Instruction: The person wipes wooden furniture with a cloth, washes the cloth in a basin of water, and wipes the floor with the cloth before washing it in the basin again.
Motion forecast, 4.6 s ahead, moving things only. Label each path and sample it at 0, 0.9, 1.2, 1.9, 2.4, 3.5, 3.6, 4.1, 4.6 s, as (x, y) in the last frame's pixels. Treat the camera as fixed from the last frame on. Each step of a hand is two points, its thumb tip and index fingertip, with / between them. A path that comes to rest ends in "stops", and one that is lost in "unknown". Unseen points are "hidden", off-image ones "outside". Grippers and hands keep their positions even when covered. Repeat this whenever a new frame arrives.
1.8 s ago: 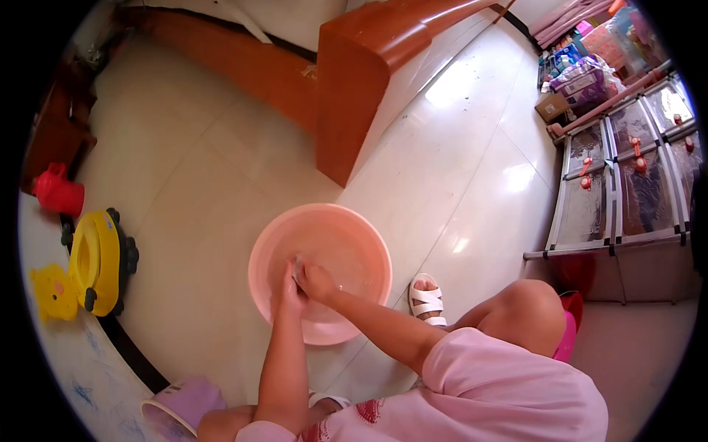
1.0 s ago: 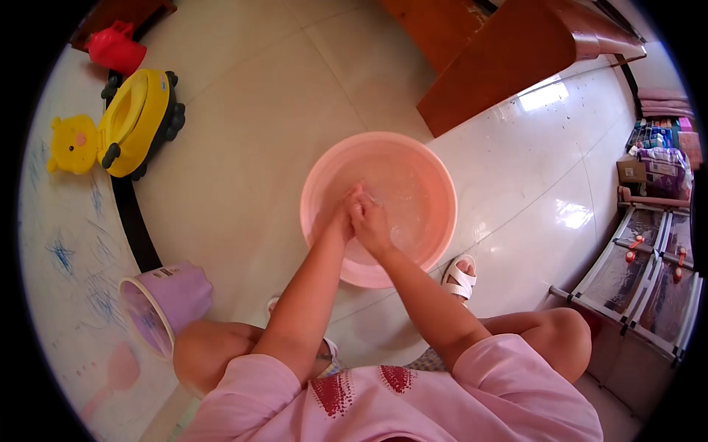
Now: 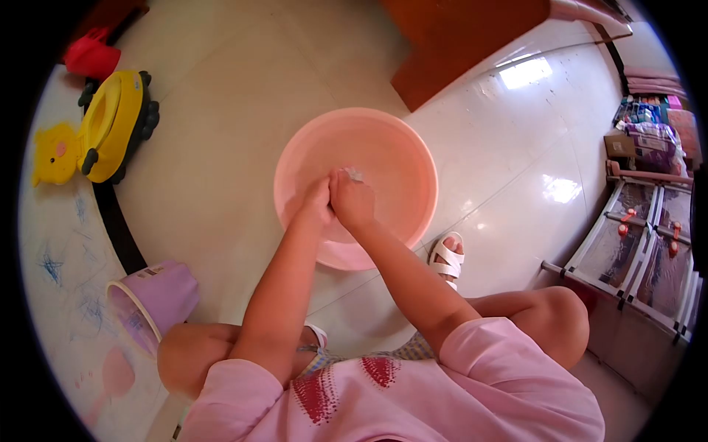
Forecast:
left hand: (334, 167)/(348, 167) (345, 181)/(346, 182) (336, 187)/(337, 189) (335, 185)/(335, 186) (347, 186)/(349, 175) (332, 197)/(333, 184) (337, 197)/(334, 184) (336, 208)/(339, 195) (350, 191)/(346, 178)
right hand: (329, 176)/(334, 181) (366, 170)/(367, 166) (367, 180)/(370, 175) (362, 184)/(365, 176) (366, 170)/(368, 171) (366, 177)/(365, 175) (369, 180)/(368, 177) (373, 178)/(369, 176) (362, 166)/(360, 166)

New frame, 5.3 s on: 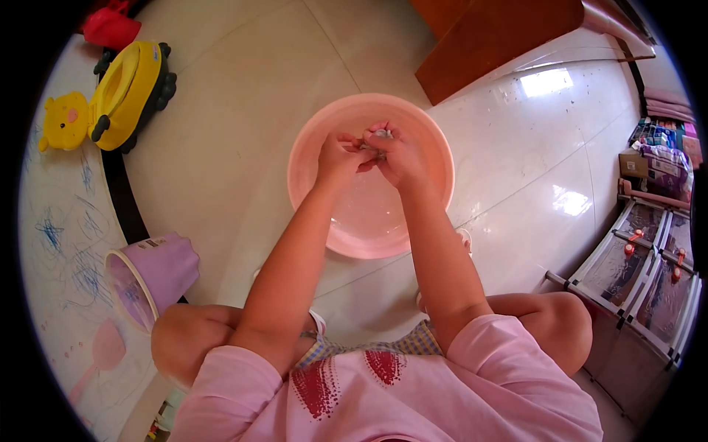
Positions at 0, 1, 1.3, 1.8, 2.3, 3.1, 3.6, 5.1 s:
small grey-white cloth: (376, 144) hidden hidden (377, 146) (369, 162) (369, 162) hidden hidden
left hand: (363, 144)/(354, 138) (403, 173)/(373, 134) (401, 178)/(372, 144) (362, 139)/(364, 129) (363, 117)/(368, 112) unknown
right hand: (370, 136)/(368, 123) (370, 139)/(363, 156) (370, 145)/(361, 158) (371, 133)/(372, 130) (391, 76)/(385, 93) outside unknown

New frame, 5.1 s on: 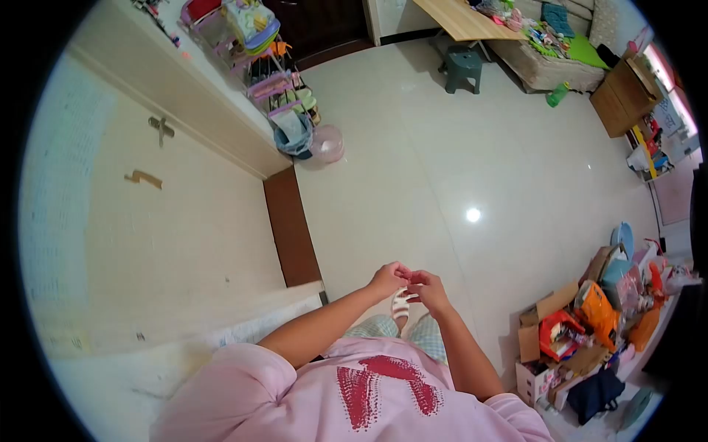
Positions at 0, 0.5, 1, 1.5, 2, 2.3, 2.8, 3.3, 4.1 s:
pair of green slippers: (306, 105) (306, 105) (306, 105) (306, 105) (293, 120) (320, 84) (358, 90) (359, 88) (357, 84)
left hand: (407, 282)/(409, 275) (382, 106)/(382, 107) (332, 68)/(331, 70) (298, 94)/(297, 104) (285, 113)/(284, 119) (318, 81)/(315, 83) (353, 93)/(352, 92) (361, 92)/(362, 91) (359, 67)/(360, 68)
right hand: (408, 287)/(405, 278) (397, 83)/(393, 84) (348, 46)/(346, 48) (337, 68)/(335, 72) (344, 72)/(343, 75) (350, 70)/(349, 73) (372, 88)/(376, 88) (369, 91)/(371, 89) (376, 82)/(381, 83)

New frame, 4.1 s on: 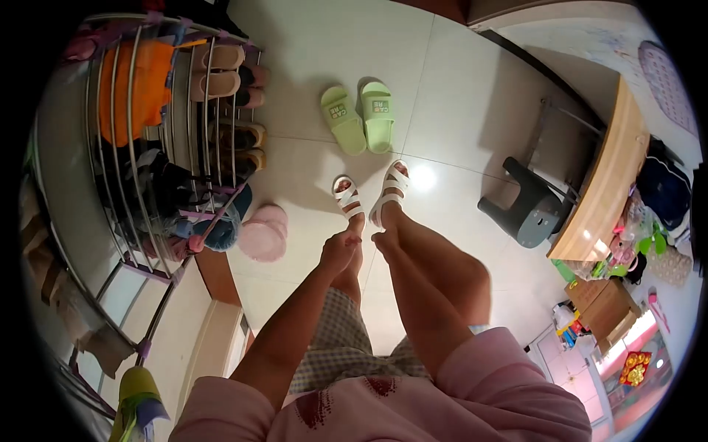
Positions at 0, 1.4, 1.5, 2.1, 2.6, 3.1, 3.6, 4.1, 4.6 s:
left hand: (356, 242)/(358, 241) (343, 261)/(346, 255) (340, 263)/(345, 256) (369, 259)/(366, 253) (356, 263)/(345, 248) (335, 262)/(337, 247) (348, 283)/(351, 258) (360, 258)/(361, 233) (356, 156)/(348, 109)
right hand: (373, 236)/(385, 221) (355, 251)/(381, 235) (368, 257)/(386, 245) (374, 249)/(368, 248) (387, 270)/(381, 266) (341, 250)/(334, 246) (356, 251)/(347, 248) (382, 224)/(372, 214) (427, 93)/(400, 78)

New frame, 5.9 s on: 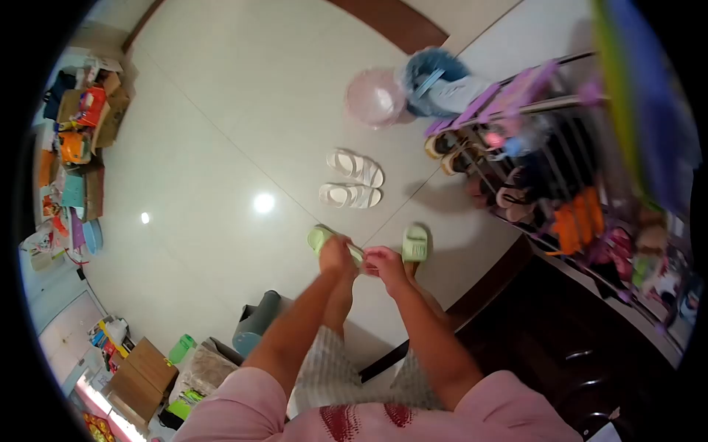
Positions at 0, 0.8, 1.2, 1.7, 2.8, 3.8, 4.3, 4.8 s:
pair of white sandals: (353, 181) (405, 198) (483, 149) hidden hidden hidden hidden hidden
left hand: (344, 245)/(350, 242) (400, 203)/(397, 202) (479, 164)/(481, 159) (180, 172)/(177, 124) unknown
right hand: (367, 258)/(365, 252) (405, 215)/(417, 209) (476, 173)/(486, 168) (152, 186)/(166, 140) unknown

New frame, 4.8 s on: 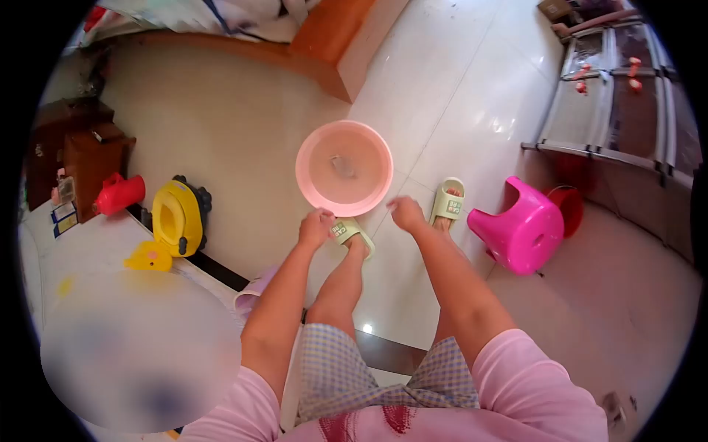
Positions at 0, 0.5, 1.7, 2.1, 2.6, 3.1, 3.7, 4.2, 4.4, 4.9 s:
small grey-white cloth: (343, 166) (348, 162) (340, 152) (343, 158) (355, 162) (351, 154) (350, 152) (350, 151) (350, 151) (344, 137)
left hand: (332, 219)/(331, 216) (339, 148)/(333, 145) (331, 143)/(338, 140) (334, 163)/(327, 157) (339, 164)/(341, 157) (347, 153)/(347, 152) (365, 141)/(349, 141) (365, 142)/(349, 144) (342, 131)/(327, 131) (347, 135)/(342, 127)
right hand: (395, 212)/(387, 208) (358, 148)/(362, 140) (338, 161)/(338, 158) (355, 149)/(354, 149) (350, 156)/(350, 156) (344, 140)/(336, 145) (346, 149)/(346, 146) (350, 149)/(350, 150) (349, 143)/(344, 145) (353, 137)/(353, 134)

